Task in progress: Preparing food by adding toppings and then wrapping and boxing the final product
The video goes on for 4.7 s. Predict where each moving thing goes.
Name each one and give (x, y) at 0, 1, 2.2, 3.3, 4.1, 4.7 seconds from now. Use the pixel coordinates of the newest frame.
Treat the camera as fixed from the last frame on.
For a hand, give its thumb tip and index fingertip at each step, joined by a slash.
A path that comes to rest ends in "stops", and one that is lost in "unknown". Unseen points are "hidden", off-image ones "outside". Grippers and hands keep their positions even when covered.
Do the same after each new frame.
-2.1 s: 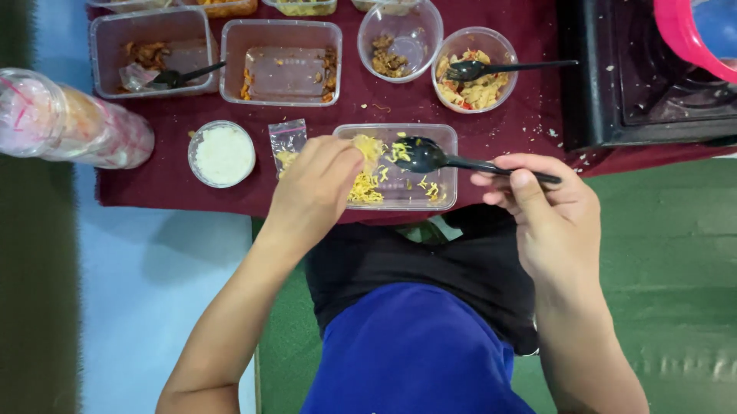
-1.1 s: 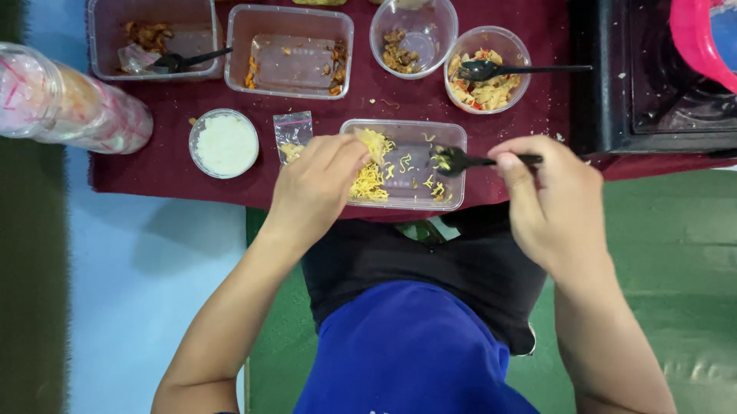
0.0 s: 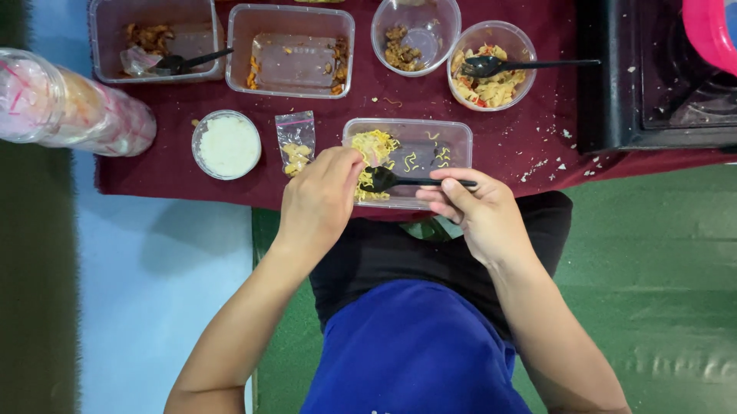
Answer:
black plastic spoon: (417, 181) (452, 177) (438, 165) (407, 181) stops
small zip bag of yellow shreds: (371, 152) (394, 158) (399, 164) (386, 167) (390, 169) (394, 163)
left hand: (363, 166)/(359, 161) (387, 166)/(383, 163) (394, 177)/(390, 169) (390, 171)/(381, 168) (390, 168)/(377, 168) (390, 165)/(379, 163)
right hand: (445, 181)/(432, 173) (479, 195)/(463, 183) (412, 175)/(413, 132) (406, 154)/(408, 144) (417, 153)/(407, 139) (399, 171)/(394, 160)

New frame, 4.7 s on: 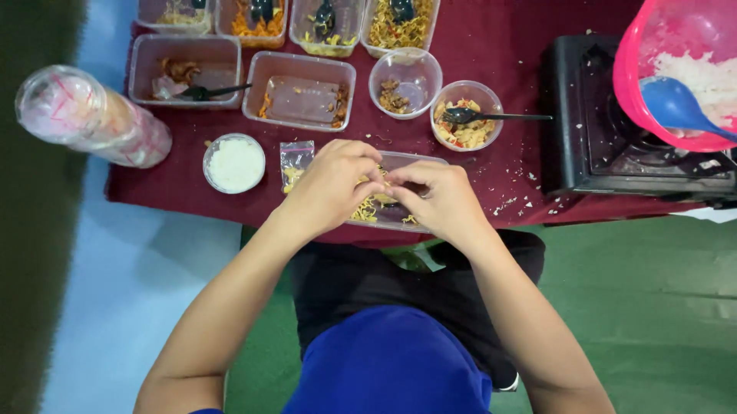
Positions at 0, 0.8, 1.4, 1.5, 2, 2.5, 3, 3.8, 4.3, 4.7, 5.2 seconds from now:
small zip bag of yellow shreds: (385, 186) (384, 187) (387, 187) (389, 187) (394, 187) (406, 219) (399, 237) (409, 210) (336, 224) (275, 246) (7, 401)
small zip bag of pale food chunks: (296, 166) (296, 166) (296, 166) (296, 166) (296, 166) (296, 166) (296, 166) (303, 168) (316, 225) hidden hidden
left hand: (381, 189)/(372, 186) (381, 184)/(376, 182) (383, 188)/(374, 190) (383, 188)/(374, 190) (381, 178)/(383, 171) (390, 218)/(391, 213) (385, 237)/(375, 233) (319, 185)/(279, 154) (315, 215)/(310, 196) (235, 239)/(239, 236) outside
right hand: (389, 192)/(385, 183) (400, 187)/(395, 184) (403, 186)/(399, 180) (402, 183)/(400, 181) (398, 180)/(400, 140) (401, 216)/(402, 211) (410, 225)/(416, 226) (427, 194)/(425, 198) (319, 192)/(314, 189) (205, 190)/(196, 147) (249, 190)/(211, 136)

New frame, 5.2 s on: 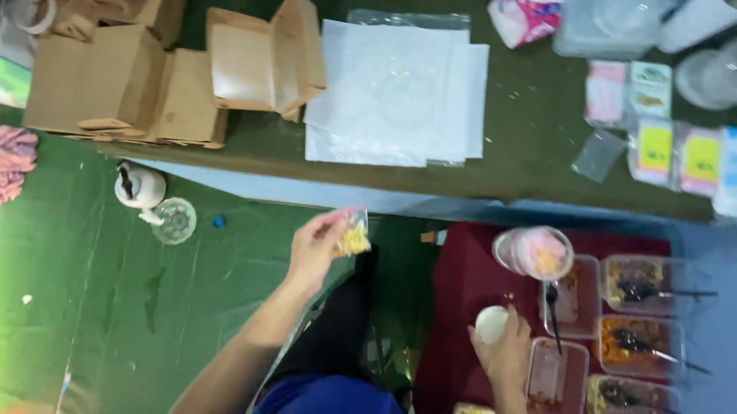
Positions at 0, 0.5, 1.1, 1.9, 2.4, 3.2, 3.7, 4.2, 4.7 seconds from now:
small zip bag of yellow shreds: (355, 235) (270, 75) (275, 73) (282, 70) (290, 47) (304, 58) stops
small zip bag of pale food chunks: hidden hidden hidden hidden (277, 41) (283, 57) stops
small clear plastic rice cup: (493, 324) (440, 247) (391, 130) (449, 102) (443, 93) (466, 100) (510, 140) (433, 101) (373, 54)
round portion of white rice: (493, 324) (441, 248) (393, 132) (450, 104) (445, 95) (463, 101) (504, 139) (430, 102) (372, 56)
open brown cardboard food box: (267, 60) (267, 60) (276, 57) (240, 41) (254, 58) stops
round clear plastic lid: (403, 98) (403, 98) (403, 98) (403, 98) (403, 98) (403, 98) (505, 90) (507, 85) (507, 85)
left hand: (343, 224)/(345, 219) (244, 45)/(252, 50) (223, 71)/(220, 78) (269, 39)/(271, 39) (282, 60)/(273, 35) (362, 90)/(368, 64) (466, 110)/(478, 106) (364, 140)/(361, 108) (357, 149)/(363, 122)
right hand: (471, 332)/(512, 306) (418, 260)/(463, 221) (371, 152)/(407, 93) (426, 118)/(466, 76) (416, 114)/(469, 68) (430, 117)/(497, 76) (466, 149)/(564, 123) (429, 113)/(464, 84) (369, 85)/(388, 24)

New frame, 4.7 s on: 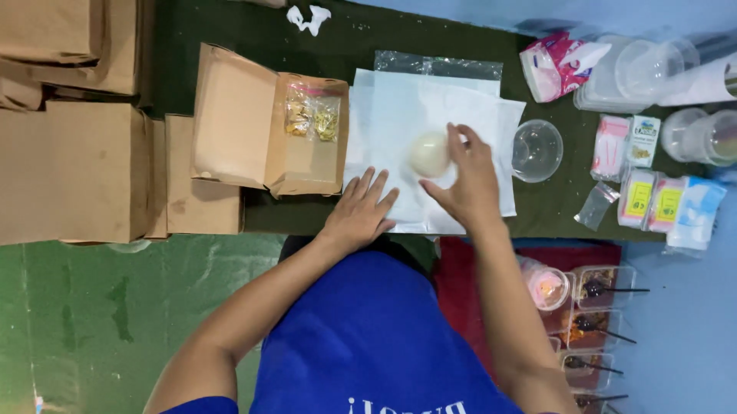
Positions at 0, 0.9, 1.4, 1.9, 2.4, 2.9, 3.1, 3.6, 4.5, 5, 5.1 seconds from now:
small clear plastic rice cup: (432, 155) (431, 158) (426, 158) (421, 158) (409, 159) (401, 148) (406, 144) (413, 153) (548, 204) (569, 196) (567, 201)
round portion of white rice: (430, 155) (429, 157) (425, 158) (419, 158) (408, 159) (400, 148) (406, 144) (411, 154) (420, 156) stops
white wrapping paper sheet: (428, 149) (428, 149) (428, 149) (428, 149) (428, 149) (428, 149) (428, 149) (428, 149) (428, 149) (441, 155) (444, 154)
left hand: (395, 223)/(397, 190) (394, 211)/(397, 179) (397, 213)/(398, 182) (394, 213)/(397, 183) (394, 214)/(397, 184) (384, 203)/(388, 190) (389, 224)/(390, 180) (389, 208)/(394, 179) (399, 206)/(401, 197) (401, 188)/(400, 186) (401, 181)/(407, 178)
right hand: (425, 184)/(450, 126) (406, 179)/(463, 142) (410, 174)/(449, 135) (410, 178)/(437, 139) (398, 179)/(413, 136) (392, 166)/(409, 118) (394, 168)/(414, 116) (400, 179)/(424, 131) (582, 218)/(546, 207) (587, 205)/(563, 214) (585, 208)/(575, 213)

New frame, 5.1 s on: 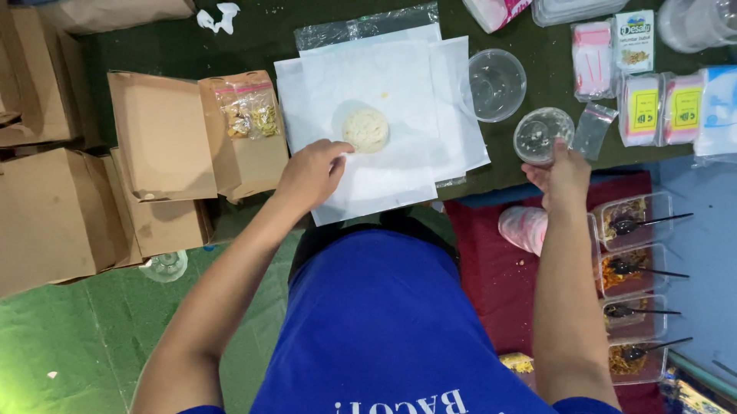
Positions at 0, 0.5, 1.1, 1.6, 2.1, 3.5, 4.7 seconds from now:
white wrapping paper sheet: (374, 121) (372, 106) (365, 99) (373, 104) (363, 122) (379, 129) (389, 112)
left hand: (343, 160)/(348, 155) (348, 143)/(343, 147) (340, 103)/(339, 87) (344, 68)/(341, 65) (359, 150)/(361, 148) (336, 145)/(321, 121) (380, 143)/(383, 123)
right hand: (562, 139)/(558, 147) (392, 139)/(395, 138) (364, 165)/(356, 140) (363, 163)/(360, 141) (372, 163)/(367, 148) (365, 172)/(350, 154) (404, 112)/(401, 89)

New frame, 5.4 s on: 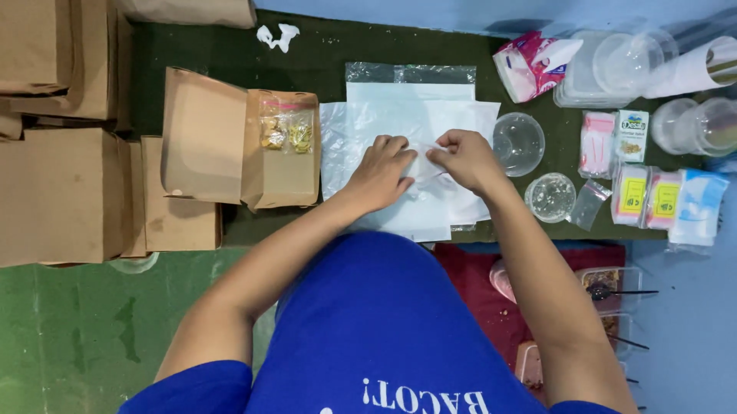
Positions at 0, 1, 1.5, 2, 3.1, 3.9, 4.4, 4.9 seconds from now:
white wrapping paper sheet: (417, 167) (398, 172) (398, 169) (402, 174) (401, 134) (284, 168) (289, 169) (279, 172)
left hand: (410, 180)/(413, 156) (393, 151)/(400, 136) (391, 153)/(394, 148) (383, 176)/(404, 167) (390, 126)/(389, 119) (287, 169)/(268, 166) (285, 177)/(266, 156) (281, 193)/(271, 177)
right hand: (428, 151)/(435, 151) (434, 171)/(429, 151) (398, 195)/(398, 184) (411, 196)/(405, 184) (413, 123)/(408, 112) (356, 183)/(353, 173) (323, 213)/(317, 182) (322, 214)/(309, 191)

